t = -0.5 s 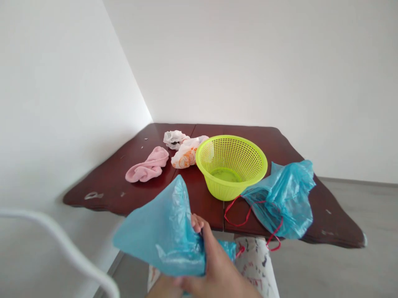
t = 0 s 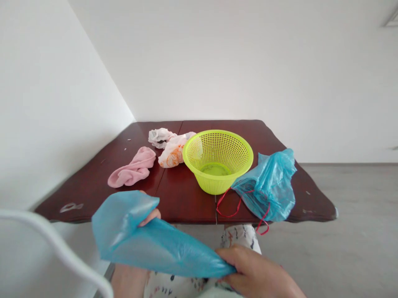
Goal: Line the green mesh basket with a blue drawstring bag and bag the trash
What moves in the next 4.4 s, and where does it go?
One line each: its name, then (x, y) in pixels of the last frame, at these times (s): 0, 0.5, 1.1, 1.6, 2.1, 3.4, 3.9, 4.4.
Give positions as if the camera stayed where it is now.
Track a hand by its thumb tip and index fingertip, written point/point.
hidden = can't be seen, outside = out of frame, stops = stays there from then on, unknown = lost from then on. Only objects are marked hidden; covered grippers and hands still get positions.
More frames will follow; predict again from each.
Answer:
blue drawstring bag: (159, 240) (282, 197) (317, 82) (269, 146) (243, 180) stops
blue drawstring bag: (269, 185) (269, 185) (269, 185) (269, 185) (269, 185) (267, 237) (221, 210) (240, 19)
right hand: (225, 283)/(220, 286) (351, 187)/(334, 193) (352, 56)/(344, 73) unknown

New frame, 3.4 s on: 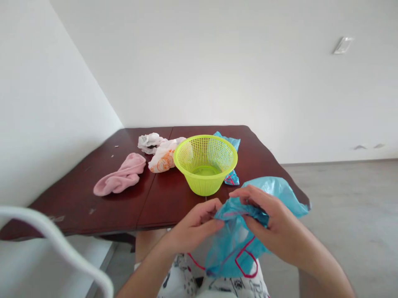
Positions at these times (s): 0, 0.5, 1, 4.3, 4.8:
blue drawstring bag: (249, 225) (210, 207) (212, 52) (211, 153) (214, 156)
right hand: (247, 216)/(229, 198) (257, 157)/(260, 157) (273, 84)/(282, 56) (213, 156)/(214, 154) (236, 151)/(236, 150)

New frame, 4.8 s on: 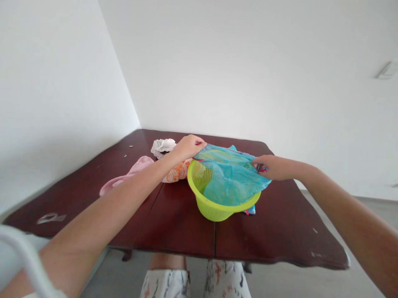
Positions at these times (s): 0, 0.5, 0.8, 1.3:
left hand: (207, 145)/(205, 149) (206, 160)/(202, 160) (192, 160)/(204, 155) (189, 162)/(202, 163)
right hand: (259, 175)/(258, 175) (253, 184)/(250, 180) (271, 189)/(260, 180) (262, 187)/(261, 173)

